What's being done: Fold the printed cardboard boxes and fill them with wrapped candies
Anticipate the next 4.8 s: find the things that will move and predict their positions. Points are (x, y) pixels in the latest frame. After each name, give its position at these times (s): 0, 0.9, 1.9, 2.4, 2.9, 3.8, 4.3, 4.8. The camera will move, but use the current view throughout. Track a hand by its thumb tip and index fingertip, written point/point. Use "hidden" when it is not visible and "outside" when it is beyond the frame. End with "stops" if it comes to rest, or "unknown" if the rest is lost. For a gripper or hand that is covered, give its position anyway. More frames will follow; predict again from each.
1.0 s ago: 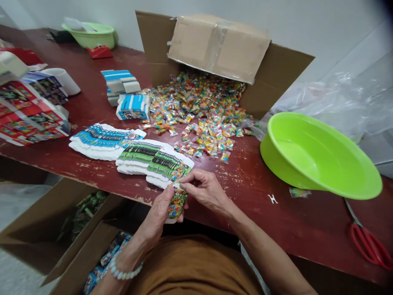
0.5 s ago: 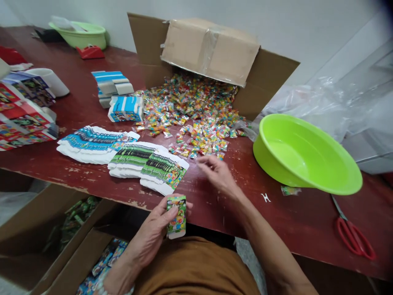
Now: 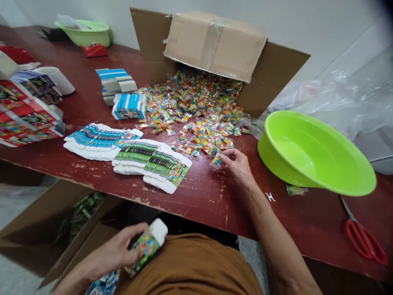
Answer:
green printed candy box: (146, 248) (165, 213) (169, 212) (139, 208) hidden hidden hidden hidden
green printed candy box: (177, 174) (177, 174) (177, 174) (177, 174) (177, 175) (165, 221) (160, 207) (174, 198)
left hand: (145, 247)/(151, 232) (167, 191)/(178, 190) (163, 184)/(183, 183) (131, 189)/(142, 176) unknown
right hand: (217, 155)/(221, 156) (176, 195)/(175, 184) (171, 193)/(171, 196) (176, 186)/(175, 181) (181, 169)/(190, 163) (183, 207)/(184, 201) (177, 205)/(176, 174) (179, 185)/(183, 170)

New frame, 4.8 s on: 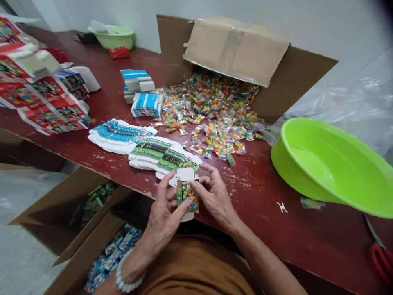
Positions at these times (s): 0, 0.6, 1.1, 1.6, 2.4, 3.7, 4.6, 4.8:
green printed candy box: (187, 195) (188, 205) (181, 205) (183, 204) hidden (178, 213) (168, 209) hidden
left hand: (193, 199)/(176, 174) (189, 193)/(181, 177) (179, 181)/(193, 190) (179, 181)/(190, 179) unknown
right hand: (192, 183)/(196, 169) (191, 185)/(192, 183) (187, 187)/(185, 188) (188, 191)/(187, 198) (230, 162)/(231, 162) (185, 198)/(180, 199) (178, 199)/(177, 197) (194, 170)/(196, 162)

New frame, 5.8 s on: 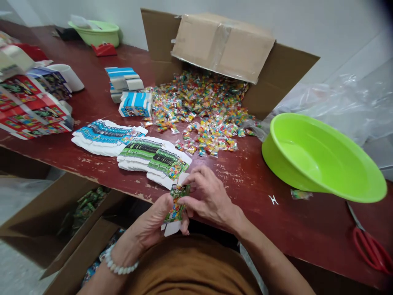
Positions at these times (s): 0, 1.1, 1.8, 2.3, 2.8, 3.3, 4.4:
green printed candy box: (176, 205) (177, 213) (182, 202) (180, 208) (174, 212) (175, 206) (181, 204)
left hand: (175, 196)/(192, 212) (191, 226)/(193, 220) (184, 197)/(168, 179) (179, 194)/(176, 192) (175, 186)/(188, 200) (175, 186)/(187, 193) (178, 179)/(190, 179)
right hand: (180, 197)/(183, 184) (198, 242)/(169, 188) (188, 185)/(187, 181) (182, 191)/(187, 188) (180, 194)/(183, 194) (179, 188)/(179, 189) (185, 193)/(182, 187)

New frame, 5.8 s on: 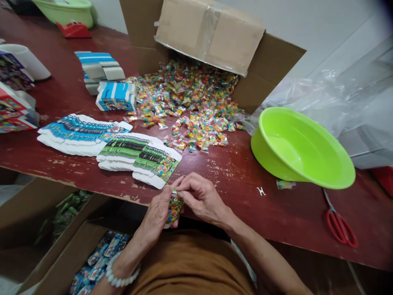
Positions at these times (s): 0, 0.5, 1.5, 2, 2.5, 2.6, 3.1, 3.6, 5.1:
green printed candy box: (174, 207) (174, 208) (173, 209) (183, 207) (180, 198) (178, 193) (185, 194) (176, 205) hidden
wrapped colorful candy: hidden hidden hidden hidden (210, 144) (212, 149) (190, 186) hidden hidden
left hand: (172, 185)/(186, 189) (170, 183)/(186, 188) (169, 182)/(187, 185) (183, 200)/(181, 177) (172, 208)/(180, 193) (177, 203)/(181, 190) (193, 204)/(191, 188) (185, 187)/(185, 190) unknown
right hand: (180, 192)/(177, 198) (177, 196)/(178, 201) (177, 199)/(178, 201) (183, 196)/(179, 188) (211, 146)/(207, 146) (217, 146)/(214, 147) (195, 181)/(193, 183) (183, 193)/(183, 188) (166, 169)/(176, 157)

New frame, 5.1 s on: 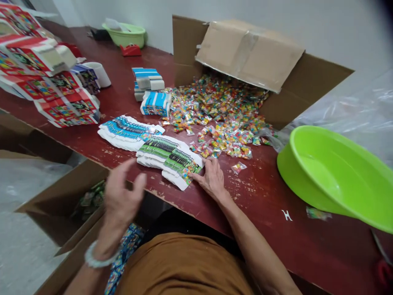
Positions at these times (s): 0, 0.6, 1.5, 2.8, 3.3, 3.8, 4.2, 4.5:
green printed candy box: (190, 173) (197, 199) (189, 197) (186, 205) (188, 201) (196, 204) (184, 189) (189, 192)
wrapped orange candy: (238, 167) (238, 167) (238, 167) (238, 167) (238, 167) (229, 172) (216, 178) (210, 180)
right hand: (190, 171)/(200, 161) (207, 183)/(209, 174) (194, 193)/(193, 185) (193, 188)/(194, 187) (194, 185)/(195, 187) (227, 165)/(227, 159) (221, 176)/(220, 174) (211, 179)/(215, 174)

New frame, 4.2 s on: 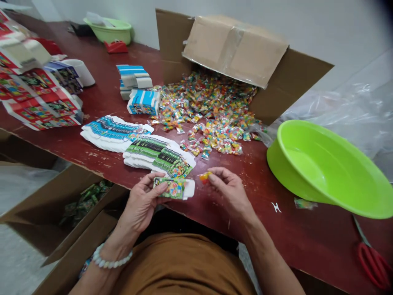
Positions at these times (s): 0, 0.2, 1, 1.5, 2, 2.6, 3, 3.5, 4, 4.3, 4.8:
green printed candy box: (172, 188) (177, 192) (182, 194) (184, 194) (179, 199) (177, 201) (175, 202) (158, 197) hidden hidden hidden
green printed candy box: (182, 170) (182, 170) (182, 170) (182, 170) (182, 170) (182, 170) (182, 170) (182, 170) (182, 170) (177, 176) (181, 172)
wrapped orange candy: (204, 176) (198, 178) (187, 186) (190, 188) hidden hidden hidden hidden hidden hidden hidden
left hand: (172, 184)/(163, 175) (177, 196)/(169, 184) (184, 206)/(189, 187) (186, 204)/(192, 182) (179, 182)/(189, 183) (172, 174)/(190, 176) (176, 176)/(189, 177) (156, 173)/(164, 173) unknown
right hand: (209, 173)/(208, 172) (199, 177)/(203, 172) (194, 183)/(190, 184) (193, 185)/(191, 182) (188, 185)/(190, 178) (183, 189)/(184, 189) (184, 193)/(182, 196) (185, 181)/(181, 173) (186, 167)/(195, 164) (185, 169)/(191, 162) (196, 165)/(195, 163)

